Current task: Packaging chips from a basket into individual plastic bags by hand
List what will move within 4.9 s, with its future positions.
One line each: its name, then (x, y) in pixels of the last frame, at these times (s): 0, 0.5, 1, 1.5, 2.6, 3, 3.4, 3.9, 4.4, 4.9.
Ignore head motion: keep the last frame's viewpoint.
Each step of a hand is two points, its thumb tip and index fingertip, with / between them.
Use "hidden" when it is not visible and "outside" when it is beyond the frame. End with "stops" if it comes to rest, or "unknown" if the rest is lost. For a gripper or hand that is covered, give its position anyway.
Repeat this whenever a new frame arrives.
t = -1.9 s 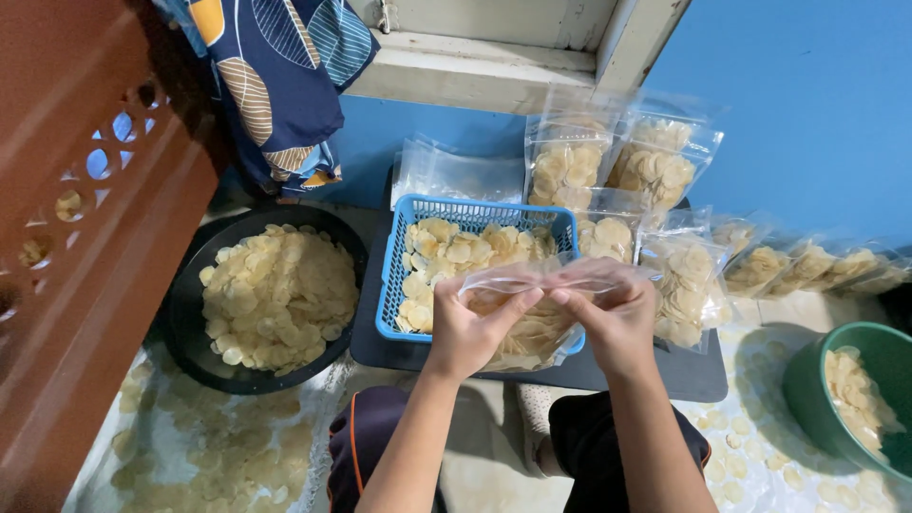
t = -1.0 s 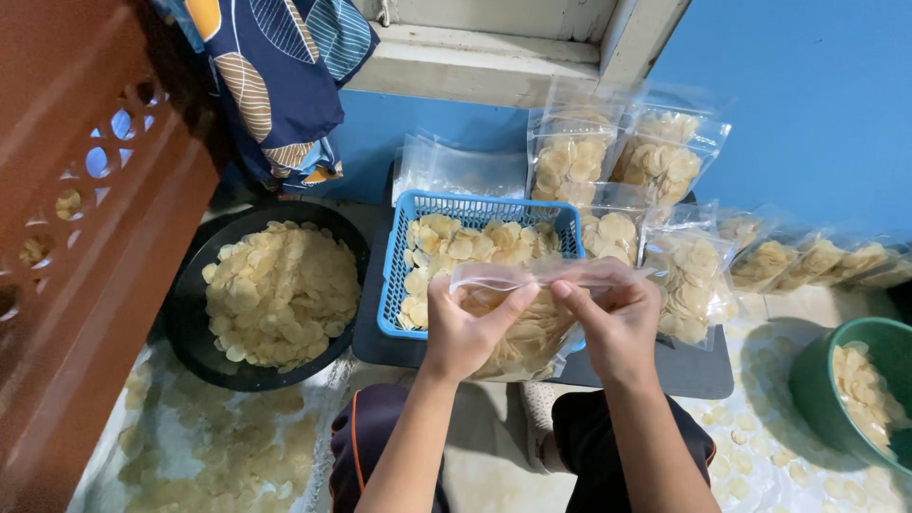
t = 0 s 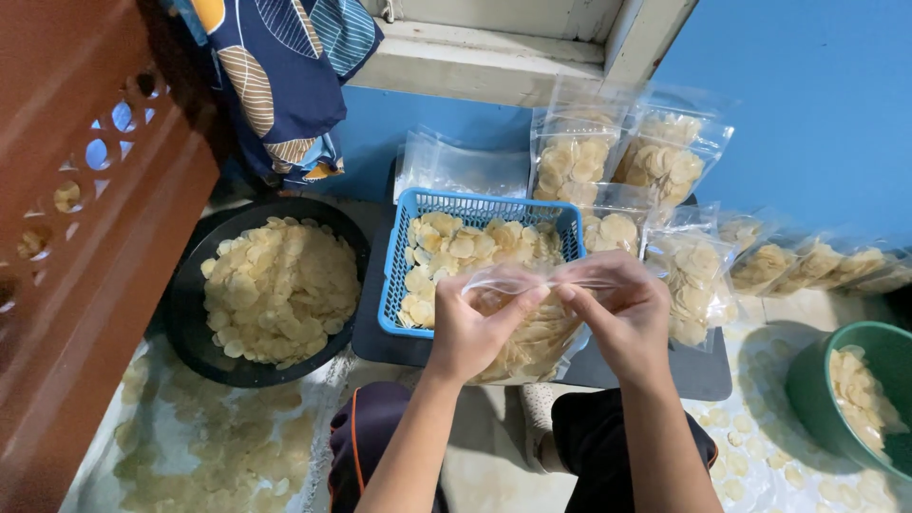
clear zip bag filled with chips: (530, 328) (531, 318) (525, 309) (525, 310) (532, 315) (533, 315) (536, 311) (542, 311) stops
left hand: (545, 294)/(547, 288) (541, 289)/(544, 288) (525, 283)/(519, 275) (524, 283)/(518, 278) (544, 297)/(541, 289) (546, 297)/(543, 289) (540, 286)/(541, 283) stops
right hand: (547, 286)/(563, 273) (553, 283)/(573, 273) (593, 275)/(598, 274) (584, 274)/(586, 279) (548, 296)/(554, 293) (546, 297)/(552, 295) (544, 288)/(550, 285) (562, 287)/(567, 285) (553, 284)/(590, 268) (560, 281)/(603, 270)

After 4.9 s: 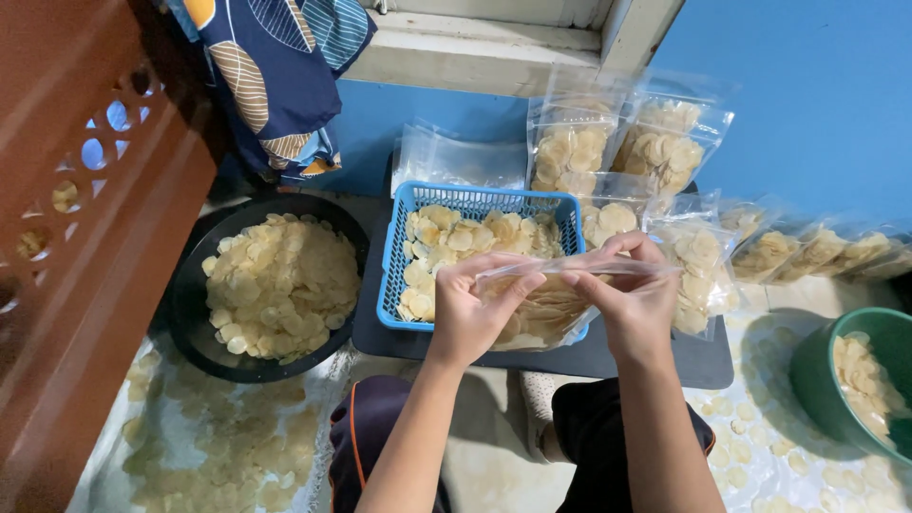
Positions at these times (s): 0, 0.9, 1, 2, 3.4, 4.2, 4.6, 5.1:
clear zip bag filled with chips: (546, 301) (549, 297) (549, 297) (550, 293) (551, 298) (598, 287) (660, 276) (645, 247)
left hand: (541, 277)/(539, 270) (537, 269)/(533, 262) (538, 270)/(534, 264) (514, 254)/(513, 250) (464, 229)/(492, 221) (588, 320)/(560, 278) (609, 306)/(571, 267) (583, 322)/(580, 299)
right hand: (561, 272)/(603, 260) (573, 267)/(618, 256) (573, 267)/(619, 256) (569, 263)/(619, 253) (546, 312)/(551, 270) (582, 322)/(595, 309) (613, 300)/(650, 306) (642, 264)/(663, 264)

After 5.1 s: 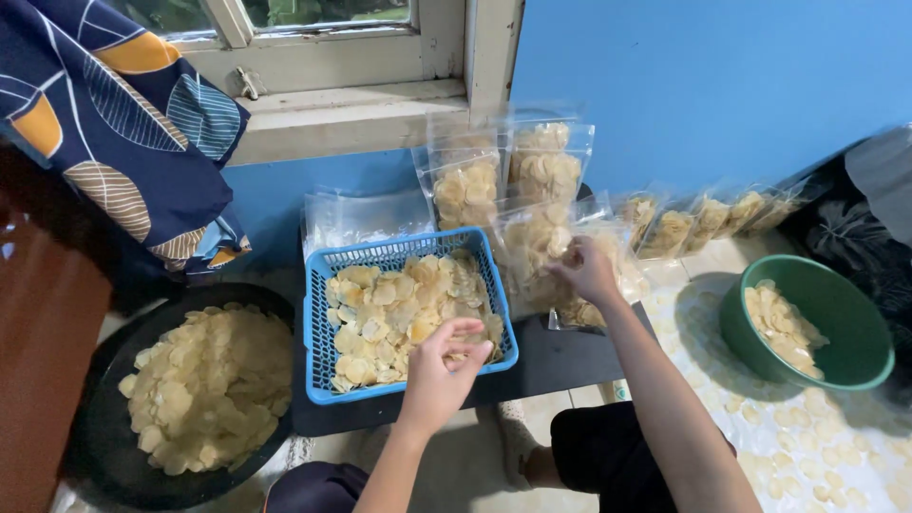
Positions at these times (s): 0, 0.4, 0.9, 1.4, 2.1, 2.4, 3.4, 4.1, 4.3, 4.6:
clear zip bag filled with chips: (536, 256) (524, 271) (495, 269) stops
empty clear zip bag: hidden hidden hidden (372, 208) (341, 184) (300, 154) (344, 282) (365, 282) (349, 282) (363, 282)
left hand: (487, 351)/(481, 328) (484, 343)/(479, 323) (395, 360)/(372, 337) (371, 372)/(329, 329) (393, 373)/(348, 335) (351, 343)/(311, 315) (353, 310)/(374, 291) (375, 338)/(385, 314) (368, 349)/(366, 308) (376, 346)/(374, 314)
right hand: (550, 267)/(569, 261) (530, 312)/(564, 281) (536, 265)/(564, 230) (313, 221)/(345, 234) (336, 164)/(346, 168) (329, 165)/(344, 181) (379, 327)/(391, 331) (411, 337)/(407, 344) (412, 320)/(407, 327) (375, 356)/(386, 326)

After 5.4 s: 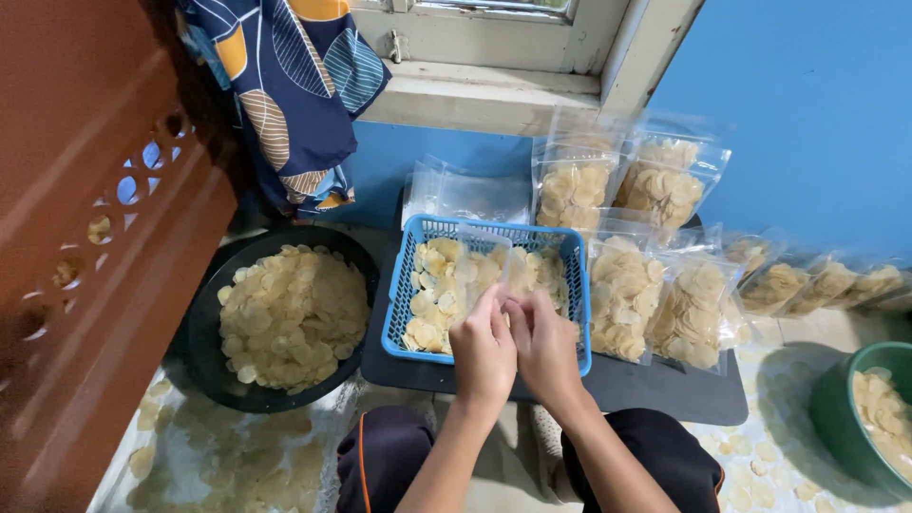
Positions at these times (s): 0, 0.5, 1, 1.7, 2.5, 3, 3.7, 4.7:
empty clear zip bag: (487, 271) (487, 286) (462, 260) (483, 255) (494, 262) (528, 284) (450, 275) (454, 280)
left hand: (491, 304)/(501, 283) (494, 311)/(490, 269) (493, 313)/(483, 264) (510, 306)/(503, 270) (496, 307)/(536, 287) (548, 310)/(576, 289) (469, 282)/(494, 266) (484, 320)/(460, 216)
right hand: (507, 303)/(518, 316) (544, 289)/(563, 303) (503, 311)/(513, 281) (492, 309)/(507, 255) (482, 296)/(530, 220) (507, 271)/(531, 208) (512, 276)/(499, 272) (474, 302)/(447, 290)

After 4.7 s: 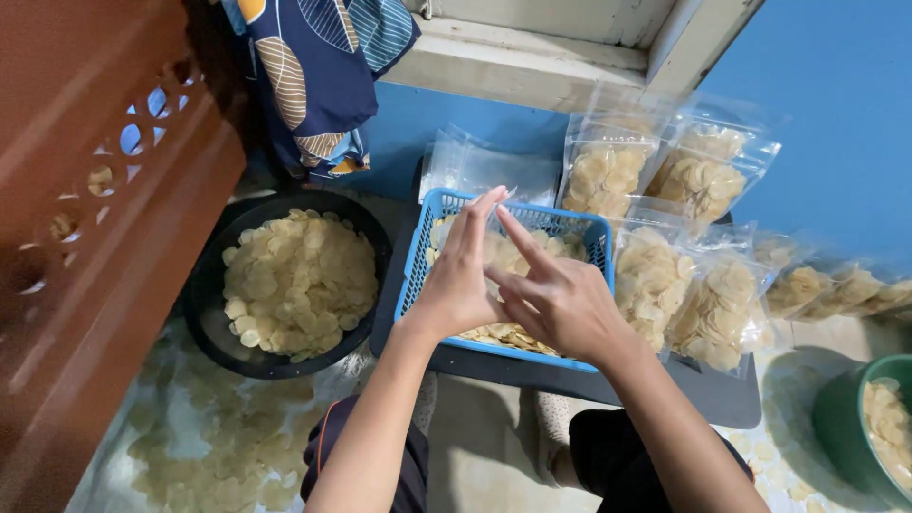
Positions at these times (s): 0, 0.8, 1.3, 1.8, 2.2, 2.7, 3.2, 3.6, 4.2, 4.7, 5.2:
empty clear zip bag: (494, 256) (450, 227) (442, 227) (416, 217) (449, 218) (477, 254) (506, 276) (494, 286) (492, 287) (494, 288) (498, 295)
left hand: (516, 301)/(504, 189) (502, 262)/(423, 167) (489, 260)/(409, 166) (479, 243)/(370, 162) (502, 261)/(412, 155) (511, 301)/(480, 191) (530, 328)/(517, 219) (489, 285)/(504, 226) (465, 295)/(490, 271) (473, 304)/(501, 266) (478, 299)/(501, 268)
right hand: (510, 282)/(483, 266) (488, 303)/(496, 276) (522, 302)/(519, 280) (456, 252)/(452, 217) (460, 253)/(456, 232) (553, 323)/(535, 321) (514, 291)/(496, 241) (522, 303)/(492, 247) (513, 293)/(488, 250) (553, 284)/(542, 260) (518, 365)/(510, 288)

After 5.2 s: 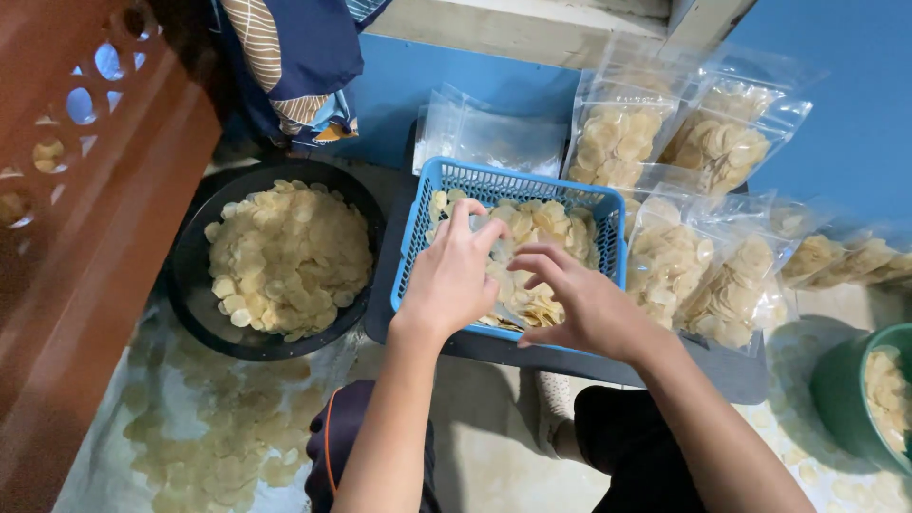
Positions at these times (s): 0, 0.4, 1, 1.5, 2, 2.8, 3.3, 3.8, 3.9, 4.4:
empty clear zip bag: (499, 271) (492, 265) (511, 257) (469, 236) (525, 262) (525, 259) (505, 253) (482, 258) stops
left hand: (477, 276)/(501, 241) (461, 279)/(488, 242) (549, 339)/(537, 179) (528, 292)/(550, 211) (596, 313)/(627, 299) (592, 294)/(621, 283) (551, 295)/(511, 197) (505, 296)/(488, 209) (489, 290)/(492, 210) (512, 301)/(482, 210)
right hand: (521, 345)/(512, 264) (515, 312)/(490, 270) (537, 297)/(533, 234) (550, 245)/(558, 254) (545, 269)/(510, 228) (523, 292)/(498, 247) (532, 291)/(513, 269) (508, 301)/(494, 285) (506, 308)/(505, 307) (551, 277)/(520, 258)

